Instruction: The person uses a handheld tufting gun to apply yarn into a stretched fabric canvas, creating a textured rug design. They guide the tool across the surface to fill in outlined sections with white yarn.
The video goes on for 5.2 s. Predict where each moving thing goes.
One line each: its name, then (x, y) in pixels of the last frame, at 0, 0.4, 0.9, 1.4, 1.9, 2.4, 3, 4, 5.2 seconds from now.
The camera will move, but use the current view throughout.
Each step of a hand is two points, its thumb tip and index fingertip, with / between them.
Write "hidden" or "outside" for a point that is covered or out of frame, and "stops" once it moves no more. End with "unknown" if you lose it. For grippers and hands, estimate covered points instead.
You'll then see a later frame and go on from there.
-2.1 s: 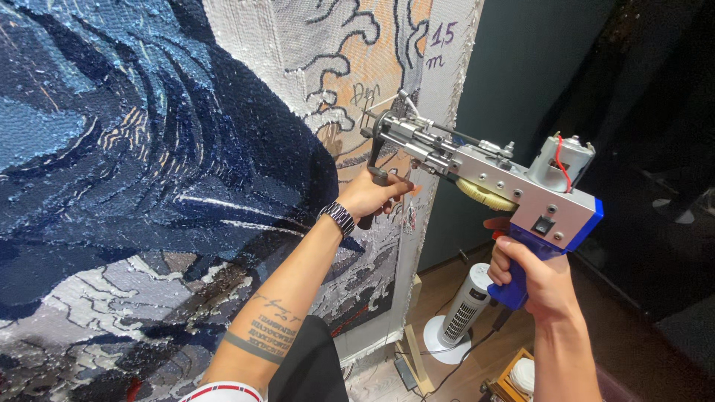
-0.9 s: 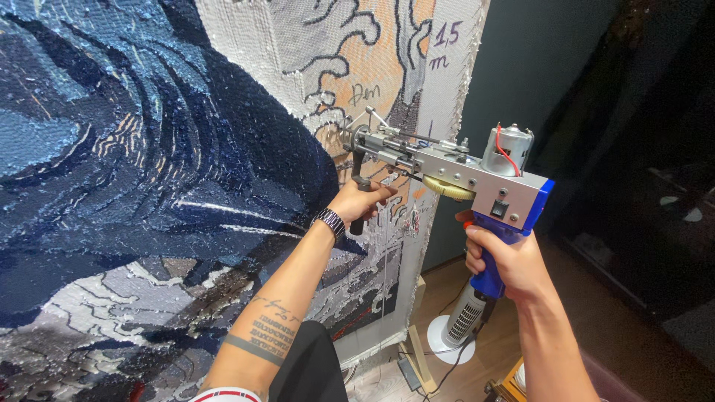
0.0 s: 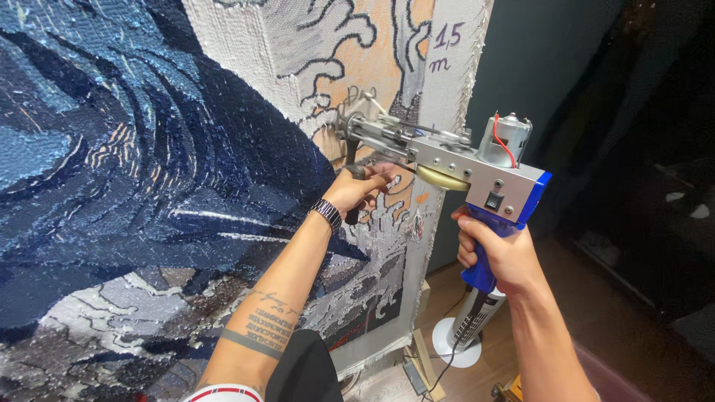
silver and blue tufting gun: (460, 169) (470, 175) (510, 193) (481, 187) (465, 178) (452, 185) (455, 176) (490, 197) (450, 176)
left hand: (391, 178)/(392, 170) (396, 180)/(395, 176) (408, 200)/(405, 200) (407, 209)/(398, 209) (400, 195)/(394, 190) (394, 188)/(387, 178) (390, 175)/(384, 165) (405, 210)/(404, 210) (393, 186)/(388, 177)
right hand: (458, 219)/(457, 217) (463, 226)/(468, 237) (504, 248)/(513, 274) (482, 243)/(493, 262) (464, 232)/(475, 246) (453, 233)/(451, 234) (454, 224)/(454, 231) (491, 250)/(503, 272) (453, 227)/(452, 229)

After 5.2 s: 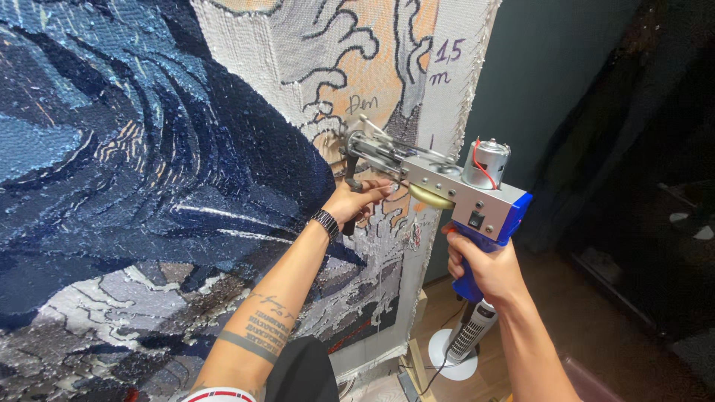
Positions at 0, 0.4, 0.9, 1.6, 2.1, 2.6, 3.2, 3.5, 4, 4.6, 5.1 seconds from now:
silver and blue tufting gun: (447, 186) (450, 179) (494, 201) (482, 200) (466, 189) (454, 189) (466, 196) (503, 213) (485, 210) (466, 195) (453, 188)
left hand: (392, 194)/(387, 185) (389, 185)/(389, 175) (404, 201)/(407, 202) (401, 216)/(401, 217) (397, 205)/(396, 198) (393, 193)/(390, 183) (389, 191)/(392, 190) (409, 207)/(411, 209) (408, 217)/(405, 217) (398, 207)/(398, 202) (392, 194)/(391, 186)
right hand: (448, 236)/(447, 238) (449, 229)/(447, 229) (486, 250)/(492, 270) (480, 253)/(491, 274) (462, 240)/(472, 259) (451, 238)/(450, 234) (461, 239)/(464, 253) (491, 262)/(498, 291) (483, 262)/(493, 283) (463, 247)/(470, 260) (454, 238)/(452, 238)

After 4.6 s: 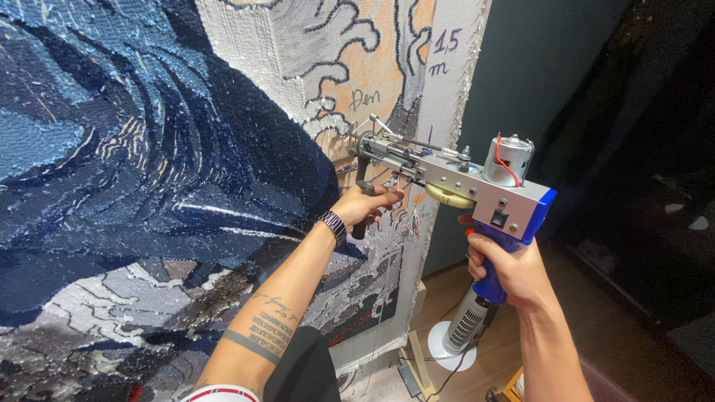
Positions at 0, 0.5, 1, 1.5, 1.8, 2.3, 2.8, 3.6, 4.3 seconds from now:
silver and blue tufting gun: (466, 184) (454, 178) (464, 179) (504, 203) (496, 202) (480, 192) (452, 179) (478, 198) (475, 198)
left hand: (399, 198)/(398, 193) (393, 185)/(391, 177) (392, 176)/(389, 174) (407, 203)/(407, 207) (403, 211)/(402, 214) (398, 206)/(397, 206) (391, 190)/(385, 194) (407, 191)/(406, 197) (406, 194)/(406, 197)
right hand: (464, 235)/(471, 248) (455, 227)/(453, 227) (457, 225)/(460, 238) (493, 254)/(500, 276) (488, 256)/(496, 277) (473, 242)/(480, 260) (445, 229)/(450, 239) (471, 250)/(462, 237) (470, 249)/(460, 237)

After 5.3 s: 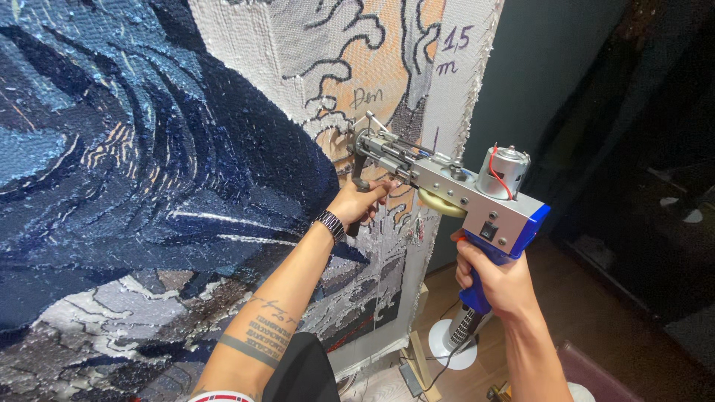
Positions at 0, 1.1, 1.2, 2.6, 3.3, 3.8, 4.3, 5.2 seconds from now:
silver and blue tufting gun: (459, 193) (519, 215) (515, 216) (463, 192) (484, 202) (548, 226) (511, 225) (487, 172)
left hand: (392, 188)/(390, 184) (422, 206)/(422, 212) (420, 210)/(419, 216) (397, 192)/(394, 188) (405, 196)/(407, 198) (434, 209)/(433, 214) (384, 209)/(396, 218) (383, 188)/(379, 187)
right hand: (458, 243)/(454, 243) (513, 272)/(498, 254) (511, 273)/(496, 256) (458, 245)/(456, 246) (479, 257)/(482, 270) (537, 291)/(516, 269) (509, 294)/(485, 271) (485, 253)/(484, 267)

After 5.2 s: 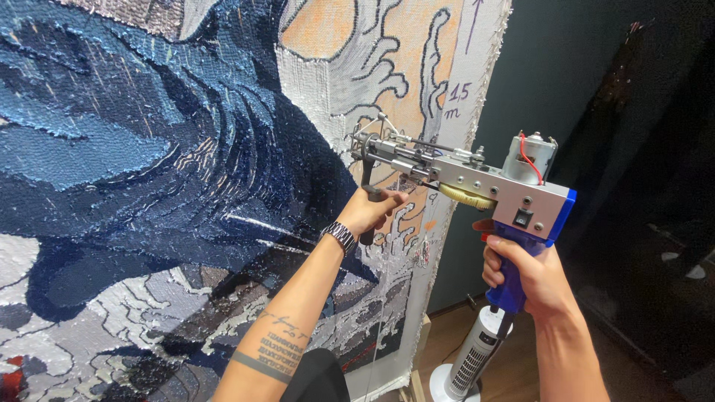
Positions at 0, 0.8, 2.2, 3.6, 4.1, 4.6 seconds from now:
silver and blue tufting gun: (487, 184) (457, 164) (456, 154) (483, 169) (476, 168) (466, 164)
left hand: (406, 198)/(402, 199) (395, 182)/(387, 185) (386, 164)/(379, 157) (398, 192)/(403, 195) (398, 191)/(400, 195) (391, 182)/(398, 189)
right hand: (486, 238)/(485, 248) (456, 214)/(454, 212) (451, 202)/(451, 205) (488, 224)/(473, 214) (479, 221)/(466, 213) (467, 216)/(458, 210)

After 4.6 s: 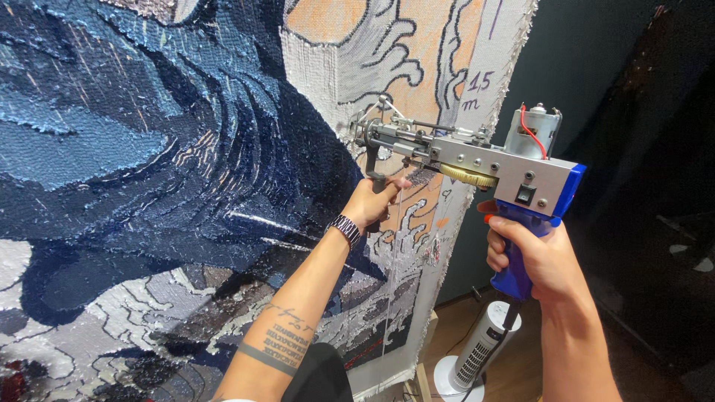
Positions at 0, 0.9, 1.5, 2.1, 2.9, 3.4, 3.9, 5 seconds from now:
silver and blue tufting gun: (487, 162) (473, 152) (478, 143) (511, 156) (547, 163) (543, 170) (509, 170) (472, 158)
left hand: (403, 180)/(410, 187) (389, 166)/(385, 183) (391, 157)/(393, 150) (412, 171)/(413, 177) (438, 175)/(439, 177) (430, 196)/(426, 200) (414, 207)/(408, 209) (407, 181)/(398, 173)
right hand: (491, 221)/(480, 213) (470, 211)/(467, 206) (476, 198)/(472, 191) (507, 214)/(492, 202) (540, 228)/(521, 215) (543, 233)/(522, 220) (513, 230)/(498, 219) (473, 211)/(471, 211)

